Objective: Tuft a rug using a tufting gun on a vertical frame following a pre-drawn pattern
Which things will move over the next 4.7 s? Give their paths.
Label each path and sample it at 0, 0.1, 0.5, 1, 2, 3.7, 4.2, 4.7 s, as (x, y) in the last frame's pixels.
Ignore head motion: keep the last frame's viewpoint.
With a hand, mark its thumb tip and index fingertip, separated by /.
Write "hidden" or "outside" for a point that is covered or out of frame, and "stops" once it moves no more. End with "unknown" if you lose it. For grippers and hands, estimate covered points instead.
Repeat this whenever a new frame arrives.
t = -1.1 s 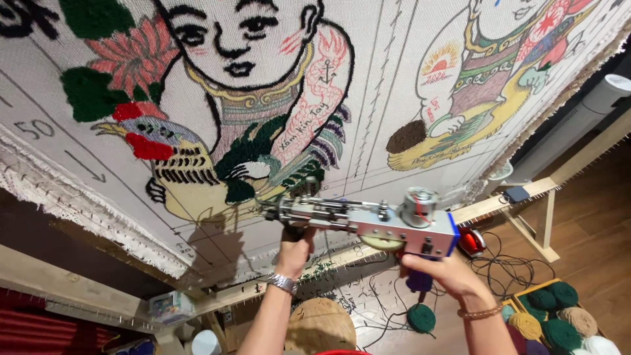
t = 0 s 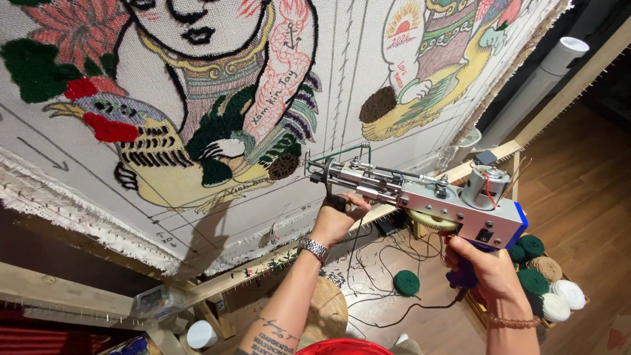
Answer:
silver and blue tufting gun: (434, 202) (435, 204) (429, 193) (399, 174) (389, 164) (361, 154) (356, 143) (376, 144)
left hand: (369, 208)/(369, 208) (368, 210)/(369, 211) (369, 188)/(363, 187) (349, 165)/(338, 162) (342, 154)/(328, 155) (308, 151)/(311, 156) (301, 133)/(300, 134) (330, 140)/(324, 141)
right hand: (451, 238)/(456, 240) (452, 240)/(456, 239) (442, 245)/(441, 246) (412, 232)/(419, 221) (398, 218)/(403, 207) (362, 202)/(364, 192) (358, 192)/(360, 182) (378, 195)/(379, 193)

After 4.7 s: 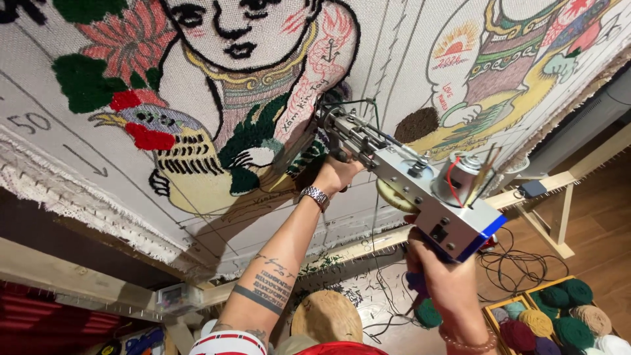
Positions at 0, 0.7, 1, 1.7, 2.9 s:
silver and blue tufting gun: (414, 177) (462, 214) (449, 212) (437, 200) (398, 171)
left hand: (362, 164)/(356, 165) (396, 194)/(368, 195) (388, 196)/(369, 196) (383, 190)/(373, 196) (356, 160)/(358, 158)
right hand: (413, 241)/(415, 238) (466, 285)/(468, 289) (453, 282)/(451, 273) (438, 264)/(433, 251) (400, 228)/(399, 227)

